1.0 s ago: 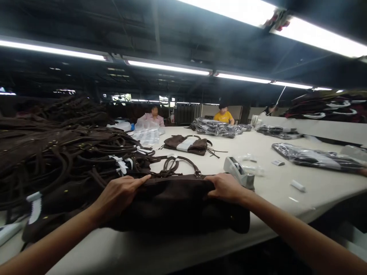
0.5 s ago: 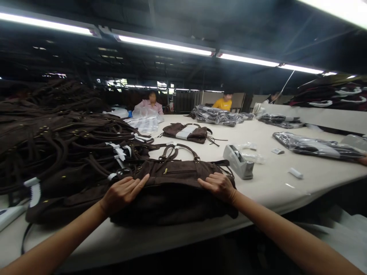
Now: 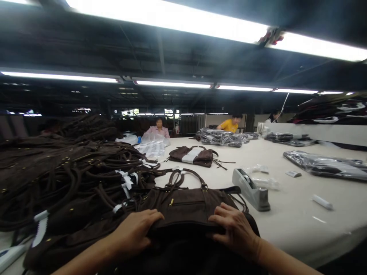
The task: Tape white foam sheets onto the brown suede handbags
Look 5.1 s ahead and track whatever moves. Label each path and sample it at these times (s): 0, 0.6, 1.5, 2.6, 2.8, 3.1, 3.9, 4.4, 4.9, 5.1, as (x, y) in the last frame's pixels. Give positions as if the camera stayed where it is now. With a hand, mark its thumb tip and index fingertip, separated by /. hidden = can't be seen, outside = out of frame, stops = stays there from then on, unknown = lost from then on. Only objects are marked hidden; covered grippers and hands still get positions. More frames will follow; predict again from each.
brown suede handbag: (186, 225) (187, 216) (189, 229) (182, 204) (182, 202) (184, 201) (184, 209) (186, 209) (183, 212) (185, 209)
left hand: (151, 240)/(163, 225) (153, 231)/(169, 221) (137, 261)/(154, 231) (138, 221)/(155, 213) (134, 223)/(151, 209) (130, 220)/(142, 215) (156, 239)/(175, 229) (156, 243)/(174, 231) (162, 251)/(168, 224) (178, 208)/(178, 205)
right hand: (207, 230)/(209, 221) (194, 220)/(198, 226) (235, 261)/(225, 230) (223, 208)/(221, 212) (229, 211)/(219, 200) (237, 204)/(231, 202) (247, 222)/(234, 210) (192, 175)/(184, 162) (199, 223)/(198, 209) (198, 222)/(197, 209)

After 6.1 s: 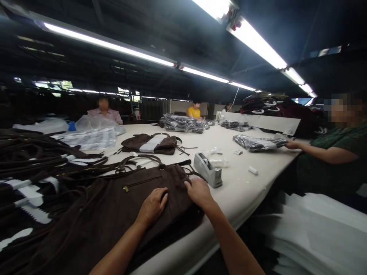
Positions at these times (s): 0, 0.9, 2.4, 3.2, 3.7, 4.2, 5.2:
brown suede handbag: (135, 210) (143, 209) (142, 209) (143, 211) (140, 214) (136, 217) (142, 217)
left hand: (166, 194)/(169, 190) (176, 203)/(179, 199) (189, 195)/(191, 183) (192, 202)/(193, 186) (199, 230)/(197, 194) (196, 230)/(195, 192) (185, 227)/(186, 209)
right hand: (186, 184)/(188, 190) (197, 206)/(199, 194) (199, 188)/(199, 186) (210, 220)/(201, 212) (215, 232)/(200, 221) (176, 192)/(178, 179) (191, 191)/(193, 181)

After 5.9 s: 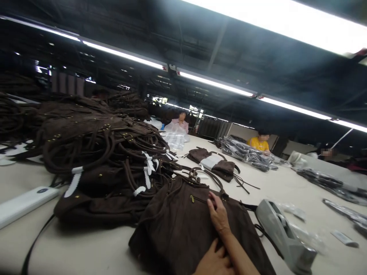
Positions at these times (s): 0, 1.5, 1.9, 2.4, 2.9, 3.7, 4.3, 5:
brown suede handbag: (198, 233) (194, 223) (193, 222) (195, 221) (198, 221) (196, 218) (194, 220) (201, 225)
left hand: outside/(241, 274) (154, 219)/(157, 229) (145, 229)/(151, 223) (155, 213)/(157, 219) (153, 216)/(155, 229) (141, 233)/(151, 223) (152, 220)/(145, 231) unknown
right hand: (207, 202)/(207, 194) (182, 187)/(176, 191) (177, 191)/(167, 193) (180, 187)/(175, 192) (173, 190)/(167, 195) (179, 190)/(170, 190) (173, 188)/(168, 187) (179, 182)/(176, 188)

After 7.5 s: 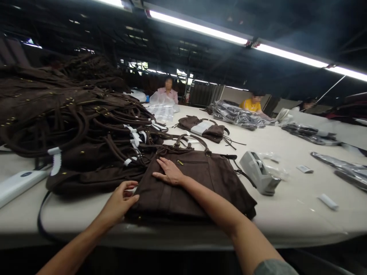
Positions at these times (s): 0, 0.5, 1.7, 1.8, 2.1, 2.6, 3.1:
brown suede handbag: (189, 187) (200, 184) (192, 180) (193, 178) (189, 180) (199, 170) (186, 178)
left hand: (141, 193)/(138, 185) (188, 162)/(194, 161) (178, 168)/(168, 160) (179, 167)/(170, 159) (179, 160)/(171, 153) unknown
right hand: (153, 175)/(157, 160) (156, 193)/(155, 169) (228, 199)/(236, 182) (234, 202)/(241, 186) (230, 186)/(234, 178) (229, 183)/(232, 173) (235, 192)/(237, 182)

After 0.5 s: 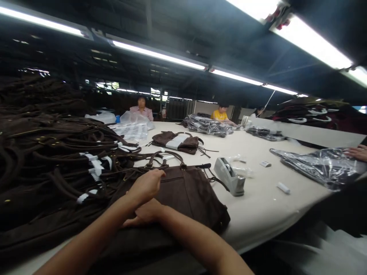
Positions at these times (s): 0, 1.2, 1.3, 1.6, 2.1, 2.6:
brown suede handbag: (172, 205) (165, 201) (166, 198) (162, 203) (171, 189) (157, 201)
left hand: (155, 183)/(162, 181) (148, 192)/(137, 185) (150, 190)/(140, 183) (150, 183)/(141, 176) unknown
right hand: (118, 232)/(117, 200) (203, 212)/(209, 192) (209, 213)/(212, 195) (204, 198)/(207, 188) (201, 194)/(204, 183) (208, 203)/(209, 192)

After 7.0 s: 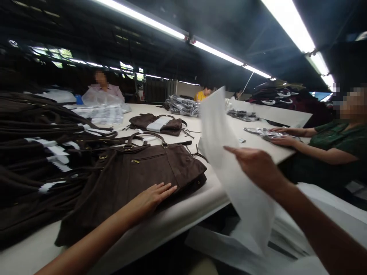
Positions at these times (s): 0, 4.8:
brown suede handbag: (140, 183) (155, 177)
left hand: (158, 199)/(176, 189) (163, 193)/(170, 188)
right hand: (237, 155)/(228, 147) (156, 143)/(158, 143)

